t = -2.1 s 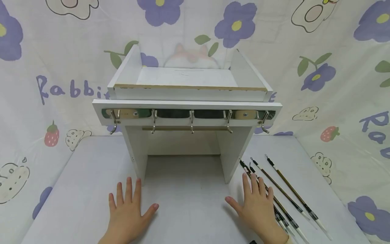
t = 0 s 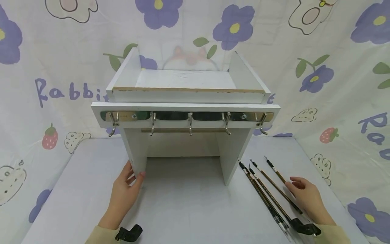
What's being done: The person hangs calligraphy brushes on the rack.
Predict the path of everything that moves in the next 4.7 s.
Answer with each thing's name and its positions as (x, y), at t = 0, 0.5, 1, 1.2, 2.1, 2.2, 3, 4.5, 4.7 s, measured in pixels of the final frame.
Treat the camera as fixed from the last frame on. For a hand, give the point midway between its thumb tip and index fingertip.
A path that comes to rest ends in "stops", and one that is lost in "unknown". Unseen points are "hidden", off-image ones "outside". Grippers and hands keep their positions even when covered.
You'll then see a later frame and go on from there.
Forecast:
brown calligraphy brush with black ends: (291, 190) (290, 189) (290, 190) (290, 189) (291, 175) (290, 173) (287, 171) (280, 174) (279, 175)
right hand: (283, 175) (283, 179) (281, 180) (281, 180) (283, 167) (282, 165) (280, 163) (273, 167) (273, 168)

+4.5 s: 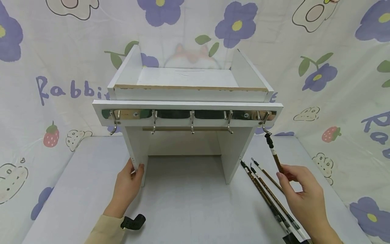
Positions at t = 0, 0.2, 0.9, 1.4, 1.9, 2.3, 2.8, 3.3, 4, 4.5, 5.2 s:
brown calligraphy brush with black ends: (282, 174) (282, 174) (273, 172) (271, 172) (272, 171) (272, 171) (265, 168) (253, 165) (248, 163) stops
right hand: (275, 166) (275, 167) (268, 168) (266, 167) (266, 167) (266, 167) (260, 167) (249, 162) (244, 161) (248, 161) (264, 166)

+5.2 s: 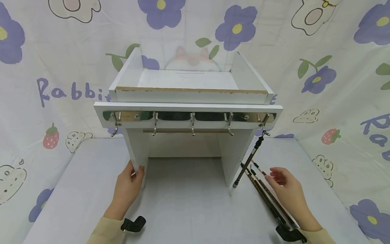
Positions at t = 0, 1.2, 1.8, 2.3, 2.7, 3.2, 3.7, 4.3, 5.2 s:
slim brown calligraphy brush: (277, 188) (277, 188) (278, 188) (278, 187) (278, 187) (279, 187) (283, 184) (292, 172) (295, 167)
right hand: (264, 168) (273, 181) (273, 183) (274, 183) (275, 183) (275, 183) (279, 180) (286, 168) (287, 166)

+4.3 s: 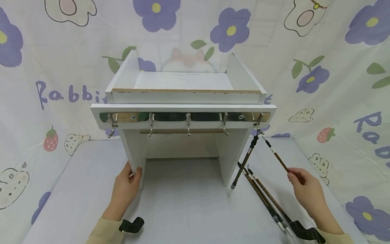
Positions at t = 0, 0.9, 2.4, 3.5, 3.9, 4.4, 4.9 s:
slim brown calligraphy brush: (288, 171) (290, 166) (257, 168) (253, 165) (252, 165) (251, 165) (242, 166)
right hand: (282, 166) (283, 165) (253, 166) (250, 163) (249, 164) (249, 164) (243, 168)

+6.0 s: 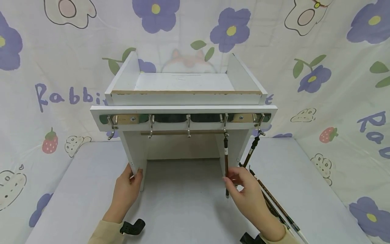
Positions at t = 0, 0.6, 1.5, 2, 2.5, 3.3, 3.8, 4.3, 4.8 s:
slim brown calligraphy brush: (227, 168) (220, 165) (217, 164) stops
right hand: (225, 171) (218, 167) (216, 167) (226, 171) (240, 177) (259, 176) (265, 179) (265, 183) (265, 186)

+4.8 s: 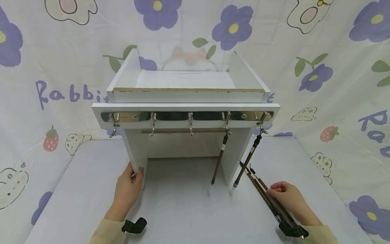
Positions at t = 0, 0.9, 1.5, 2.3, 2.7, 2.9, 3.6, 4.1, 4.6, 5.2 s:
reddish-brown calligraphy brush: (272, 196) (274, 193) (278, 182) (282, 175) (282, 175) (281, 176) (279, 179) (268, 180) (258, 178) (248, 177)
right hand: (265, 184) (266, 183) (269, 173) (274, 166) (274, 166) (274, 167) (272, 172) (261, 173) (252, 172) (245, 172)

